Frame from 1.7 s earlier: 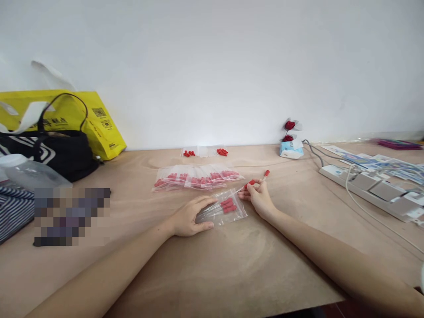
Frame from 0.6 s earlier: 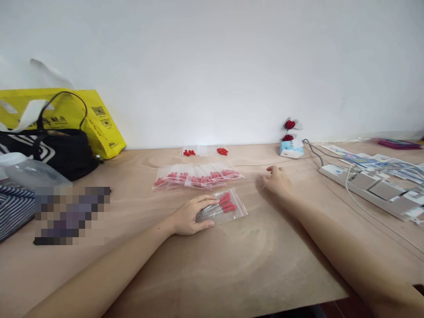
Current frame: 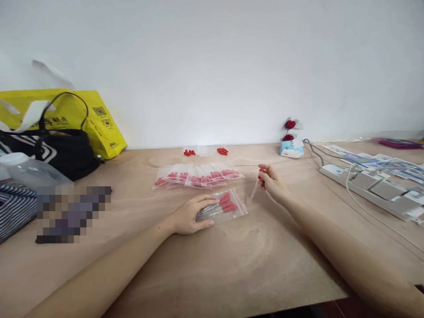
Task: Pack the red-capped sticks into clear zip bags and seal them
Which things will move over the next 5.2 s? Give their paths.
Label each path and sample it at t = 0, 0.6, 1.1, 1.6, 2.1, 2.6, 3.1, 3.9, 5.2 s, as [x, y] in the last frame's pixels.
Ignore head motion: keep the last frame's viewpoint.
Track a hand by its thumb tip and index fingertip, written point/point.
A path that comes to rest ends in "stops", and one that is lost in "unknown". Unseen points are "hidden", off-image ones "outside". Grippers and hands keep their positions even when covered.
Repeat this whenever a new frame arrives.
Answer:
red-capped sticks: [256, 185] [244, 189] [229, 196] hidden hidden hidden hidden hidden hidden
clear zip bag of red-capped sticks: [223, 207] [223, 206] [221, 206] [221, 207] [222, 207] [222, 209] [222, 212] [218, 211] [213, 204]
left hand: [212, 223]/[220, 204] [212, 222]/[219, 202] [212, 221]/[218, 200] [211, 221]/[218, 200] [211, 222]/[218, 200] [208, 223]/[221, 205] [206, 216]/[217, 201] [207, 222]/[203, 214] [202, 223]/[198, 223]
right hand: [258, 173]/[258, 167] [251, 181]/[254, 178] [235, 196]/[238, 195] [233, 199]/[238, 204] [233, 200]/[236, 206] [238, 199]/[237, 195] [234, 225]/[227, 205] [232, 234]/[226, 212] [233, 215]/[234, 216]

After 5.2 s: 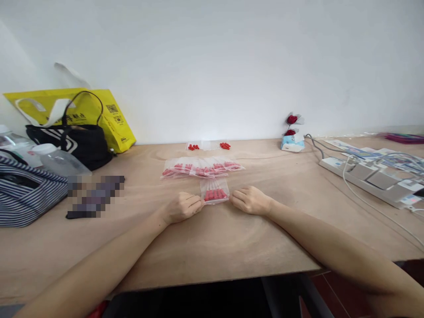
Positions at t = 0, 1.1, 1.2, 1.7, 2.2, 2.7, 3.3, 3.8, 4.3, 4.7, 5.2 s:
clear zip bag of red-capped sticks: [215, 191] [215, 189] [214, 189] [215, 191] [215, 192] [215, 189] [215, 187] [214, 188] [216, 190] [268, 174] [250, 161]
left hand: [204, 206]/[201, 207] [225, 199]/[225, 200] [227, 200]/[225, 200] [210, 206]/[214, 198] [207, 203]/[209, 204] [204, 199]/[206, 199] [210, 199]/[207, 199] [205, 197]/[202, 199] [210, 206]/[210, 203] [214, 184]/[216, 175] [227, 167]/[229, 169]
right hand: [232, 200]/[233, 202] [229, 197]/[224, 197] [229, 198]/[225, 197] [231, 205]/[229, 201] [231, 198]/[234, 200] [231, 195]/[236, 198] [213, 198]/[216, 199] [242, 190]/[245, 193] [228, 198]/[223, 195] [288, 171]/[278, 170] [261, 166]/[255, 166]

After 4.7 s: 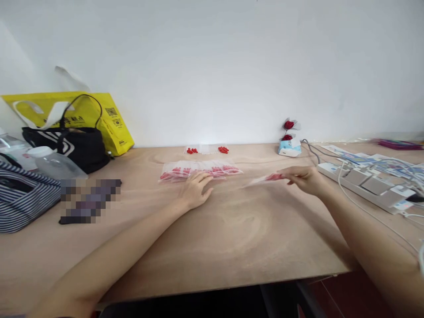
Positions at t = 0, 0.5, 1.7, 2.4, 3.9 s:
clear zip bag of red-capped sticks: [266, 179] [248, 166] stops
clear zip bag of red-capped sticks: [229, 169] [228, 168] [212, 180] stops
left hand: [213, 189]/[214, 180] [225, 172]/[228, 174] [205, 193]/[210, 190] [216, 194]/[219, 193] [203, 193]/[205, 197]
right hand: [285, 176]/[276, 175] [259, 170]/[254, 170] [227, 191]/[226, 194] [225, 192]/[226, 195] [232, 193]/[229, 196]

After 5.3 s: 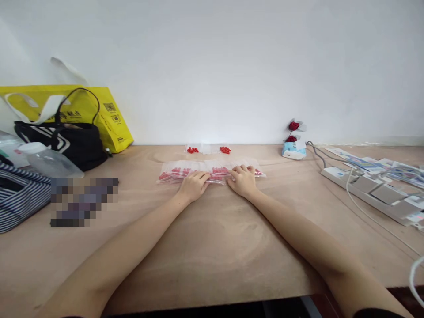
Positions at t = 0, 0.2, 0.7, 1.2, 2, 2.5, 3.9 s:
clear zip bag of red-capped sticks: [220, 169] [219, 169] [218, 192] [219, 194] [215, 192] [214, 190] [238, 170]
left hand: [210, 181]/[211, 178] [209, 181]/[210, 177] [195, 185]/[199, 175] [206, 206]/[211, 207] [205, 205]/[209, 206] [222, 201]/[223, 202] [194, 175]/[199, 173]
right hand: [229, 178]/[228, 174] [225, 172]/[224, 176] [228, 202]/[224, 204] [227, 208]/[226, 207] [234, 201]/[233, 205] [225, 202]/[227, 204] [246, 166]/[246, 169]

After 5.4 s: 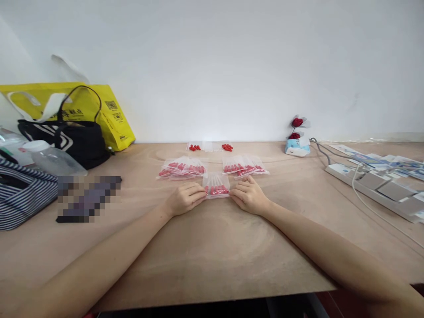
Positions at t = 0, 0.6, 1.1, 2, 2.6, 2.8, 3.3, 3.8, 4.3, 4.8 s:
clear zip bag of red-capped sticks: [216, 185] [216, 184] [215, 184] [216, 185] [215, 187] [220, 176] [224, 166] stops
clear zip bag of red-capped sticks: [194, 167] [194, 167] [194, 167] [194, 167] [194, 167] [194, 167] [195, 168] [206, 187] stops
left hand: [206, 198]/[208, 198] [220, 196]/[222, 197] [221, 198]/[224, 198] [207, 195]/[199, 199] [196, 177]/[196, 171] [197, 173]/[197, 168] [197, 171]/[199, 173] [209, 202]/[210, 193] [190, 202]/[197, 199] [194, 199]/[195, 201]
right hand: [232, 193]/[231, 197] [226, 194]/[227, 197] [226, 195]/[227, 198] [230, 194]/[231, 197] [231, 194]/[233, 196] [230, 188]/[238, 184] [222, 166]/[226, 167] [223, 204]/[224, 194] [218, 200]/[216, 202] [224, 193]/[224, 199]

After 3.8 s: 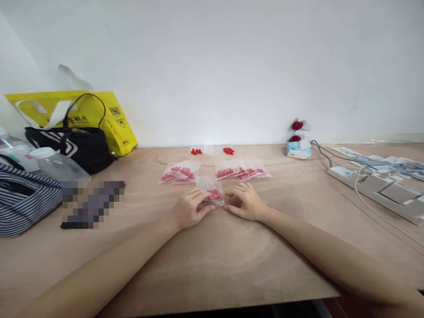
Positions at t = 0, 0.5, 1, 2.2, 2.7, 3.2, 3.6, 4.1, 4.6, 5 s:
clear zip bag of red-capped sticks: [210, 192] [208, 192] [211, 190] [212, 188] [211, 188] [212, 190] [213, 190] [215, 177] [213, 170] [213, 170]
left hand: [213, 206]/[213, 197] [194, 206]/[200, 203] [197, 203]/[198, 205] [217, 201]/[218, 201] [216, 200]/[218, 203] [203, 201]/[202, 204] [194, 203]/[182, 207] [174, 180]/[181, 174] [173, 174]/[179, 173] [186, 181]/[187, 181]
right hand: [226, 208]/[227, 198] [221, 204]/[219, 206] [227, 197]/[227, 203] [223, 198]/[223, 199] [221, 199]/[222, 201] [224, 199]/[226, 202] [230, 196]/[229, 201] [229, 182]/[227, 183] [222, 173]/[221, 175] [233, 193]/[229, 195]

